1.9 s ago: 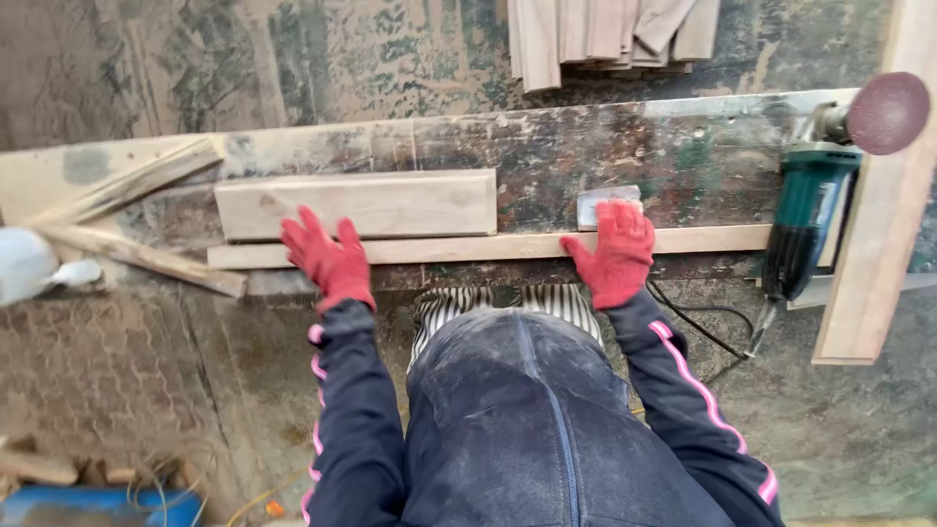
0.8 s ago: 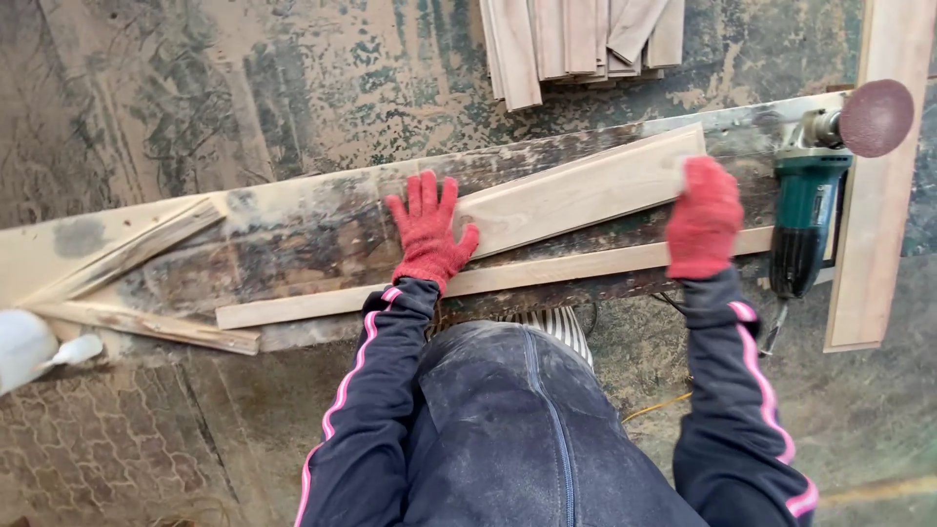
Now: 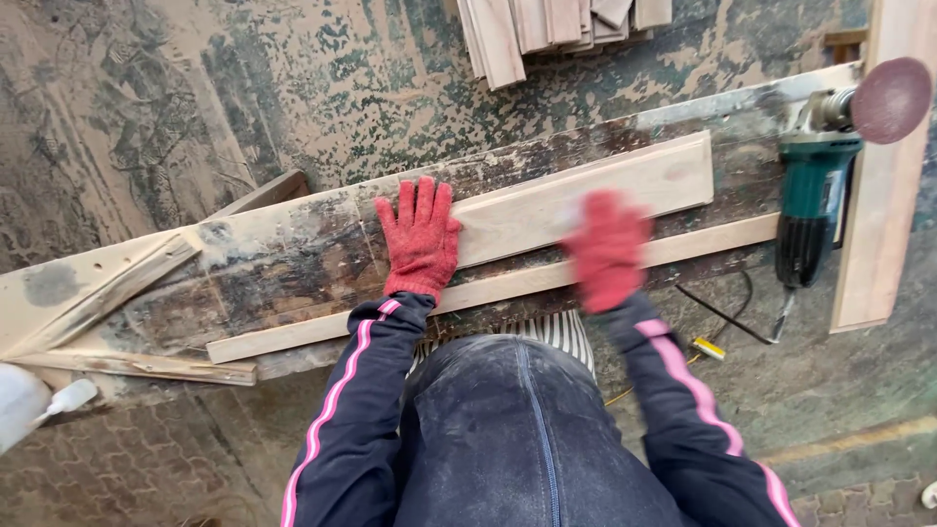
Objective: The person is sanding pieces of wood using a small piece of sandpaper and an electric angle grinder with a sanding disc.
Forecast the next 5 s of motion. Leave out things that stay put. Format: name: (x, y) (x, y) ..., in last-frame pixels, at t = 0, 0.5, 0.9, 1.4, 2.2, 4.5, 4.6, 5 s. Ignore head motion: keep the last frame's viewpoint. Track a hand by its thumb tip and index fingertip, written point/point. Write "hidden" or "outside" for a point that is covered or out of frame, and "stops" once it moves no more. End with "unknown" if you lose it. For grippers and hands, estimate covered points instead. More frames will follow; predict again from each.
small piece of sandpaper: (583, 217) (683, 186) (680, 156) (656, 162) (682, 158) (510, 223) (527, 212) (505, 224)
left hand: (456, 219)/(447, 186) (460, 216)/(451, 181) (454, 214)/(441, 179) (452, 212)/(439, 176) (449, 212)/(435, 176) (468, 207)/(460, 170) stops
right hand: (580, 235)/(598, 196) (646, 197)/(700, 171) (624, 185)/(660, 150) (606, 173)/(651, 145) (634, 184)/(678, 151) (552, 214)/(546, 200) (530, 232)/(529, 196) (520, 255)/(512, 209)

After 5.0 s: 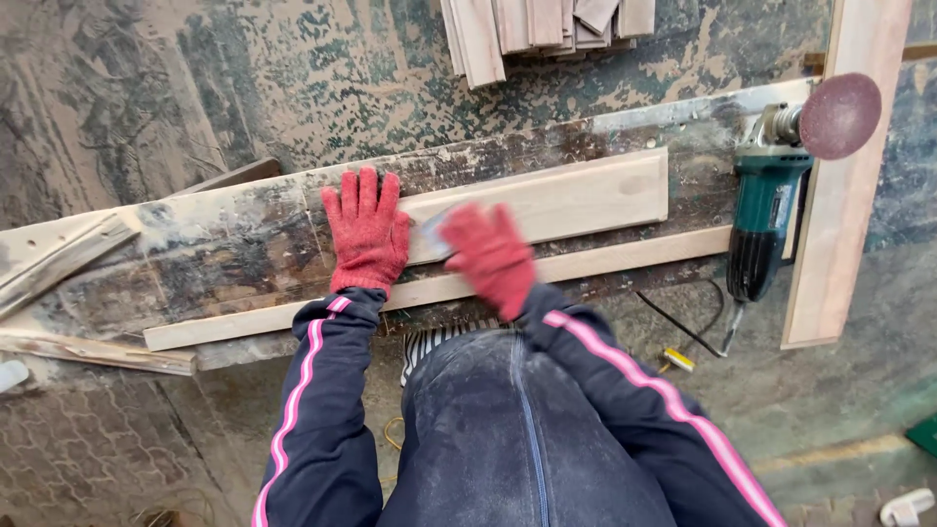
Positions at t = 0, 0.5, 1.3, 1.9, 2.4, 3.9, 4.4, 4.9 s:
short wide wooden board: (520, 206) (518, 206) (514, 207) (506, 205) stops
small piece of sandpaper: (442, 231) (535, 223) (546, 211) (622, 173) (604, 188) (511, 198) (537, 175) (565, 154)
right hand: (456, 263)/(451, 216) (533, 246)/(528, 213) (528, 248)/(534, 214) (588, 195)/(607, 179) (568, 200)/(572, 200) (517, 216)/(516, 208) (526, 194)/(531, 194) (550, 174)/(556, 170)

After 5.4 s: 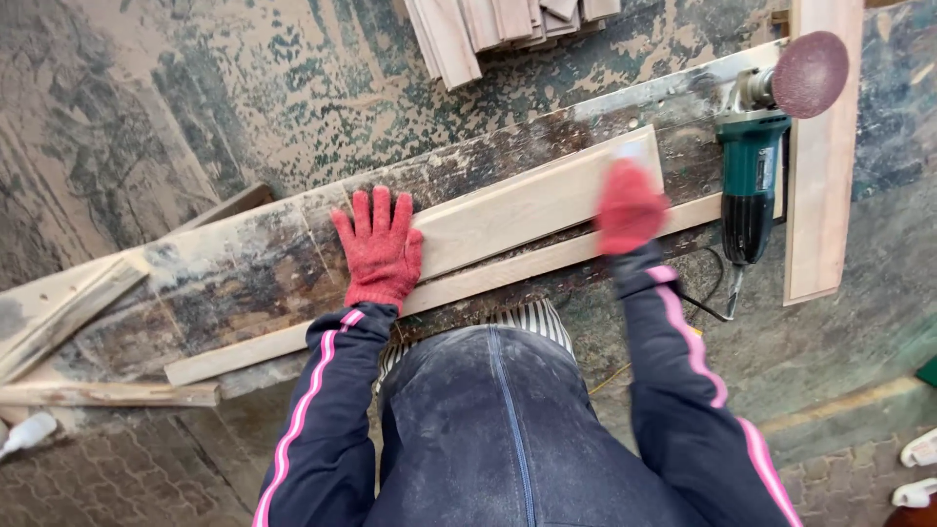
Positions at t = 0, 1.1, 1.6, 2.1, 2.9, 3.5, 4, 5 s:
small piece of sandpaper: (627, 152) (522, 195) (552, 203) (469, 234) (617, 204) (504, 237) (527, 214) (659, 164)
right hand: (598, 178)/(604, 174) (519, 211)/(520, 196) (542, 214)/(553, 204) (495, 244)/(491, 236) (596, 207)/(597, 215) (519, 242)/(523, 230) (526, 262)/(530, 229) (622, 176)/(634, 176)

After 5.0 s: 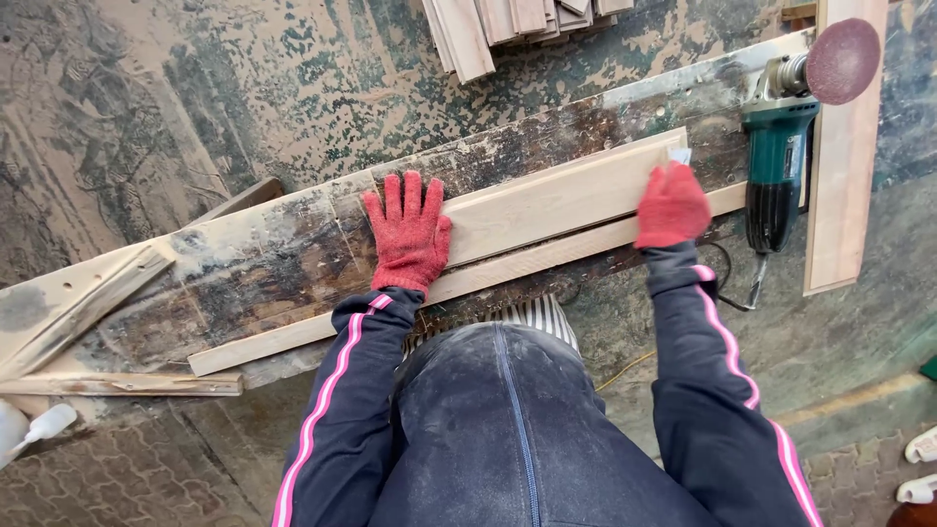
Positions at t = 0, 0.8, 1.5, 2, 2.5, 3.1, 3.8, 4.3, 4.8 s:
short wide wooden board: (546, 202) (539, 205) (540, 203) (534, 200) (530, 208) (543, 192) (523, 83) (534, 209) (539, 180)
small piece of sandpaper: (678, 157) (479, 222) (665, 173) (680, 118) (672, 137) (710, 216) (750, 267) (725, 251) (704, 223)
left hand: (446, 215)/(439, 179) (437, 215)/(423, 177) (437, 217)/(422, 180) (433, 217)/(418, 178) (432, 220)/(417, 182) (508, 205)/(489, 160) (559, 85)/(489, 77) (515, 226)/(534, 232) (456, 189)/(427, 178)
right hand: (640, 169)/(652, 169) (494, 227)/(495, 218) (629, 183)/(638, 181) (651, 133)/(656, 145) (643, 152)/(648, 164) (700, 223)/(708, 242) (761, 265)/(763, 270) (736, 245)/(739, 250) (710, 216)/(710, 218)

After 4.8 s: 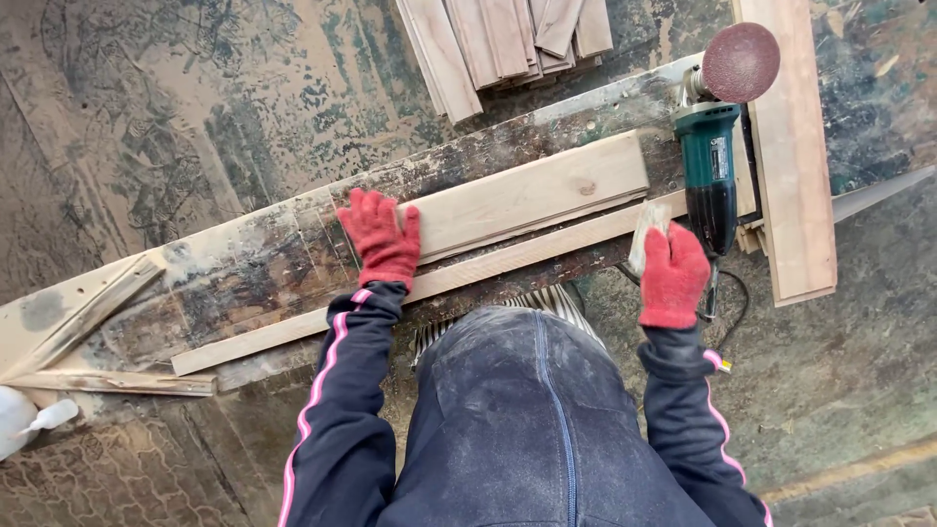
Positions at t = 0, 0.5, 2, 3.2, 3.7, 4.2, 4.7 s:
small piece of sandpaper: (650, 234) (477, 212) (589, 188) (493, 213) (522, 184) (540, 165) (528, 166)
right hand: (653, 226)/(656, 229) (485, 220)/(480, 209) (571, 203)/(577, 192) (508, 217)/(504, 205) (526, 200)/(525, 185) (529, 180)/(533, 169) (525, 184)/(525, 173)

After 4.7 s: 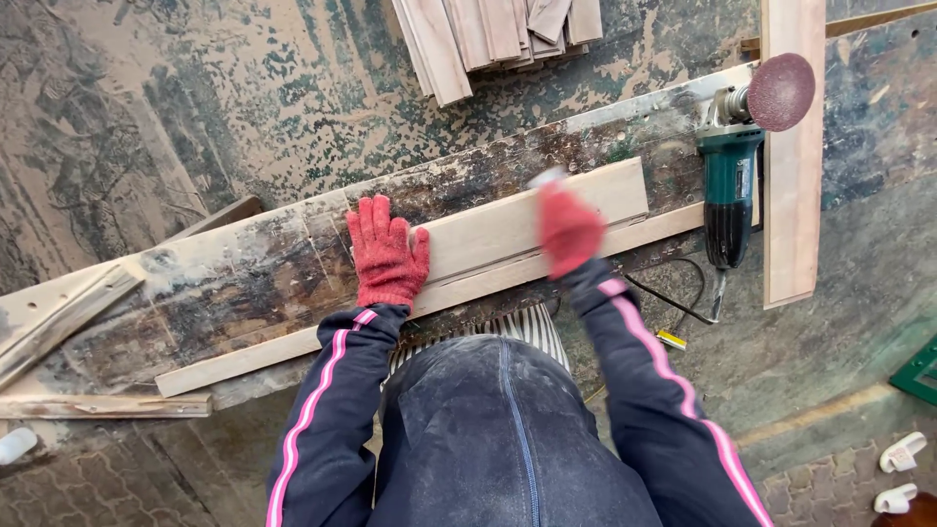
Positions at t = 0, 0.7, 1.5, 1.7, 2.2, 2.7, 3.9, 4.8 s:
short wide wooden board: (508, 228) (502, 236) (501, 236) (497, 236) (506, 225) (508, 241) (484, 237) (486, 229)
small piece of sandpaper: (549, 179) (631, 175) (441, 224) (484, 209) (408, 240) (372, 255) (355, 262) (554, 176)
left hand: (424, 231)/(401, 224) (398, 250)/(378, 237) (396, 289)/(398, 265) (394, 293)/(397, 268) (404, 299)/(405, 278) (403, 301)/(400, 284) (398, 309)/(389, 282) (396, 312)/(388, 281)
right hand: (545, 197)/(545, 185) (608, 187)/(621, 178) (444, 244)/(444, 228) (490, 230)/(488, 217) (426, 252)/(413, 237) (381, 271)/(371, 255) (362, 277)/(360, 264) (530, 201)/(544, 175)

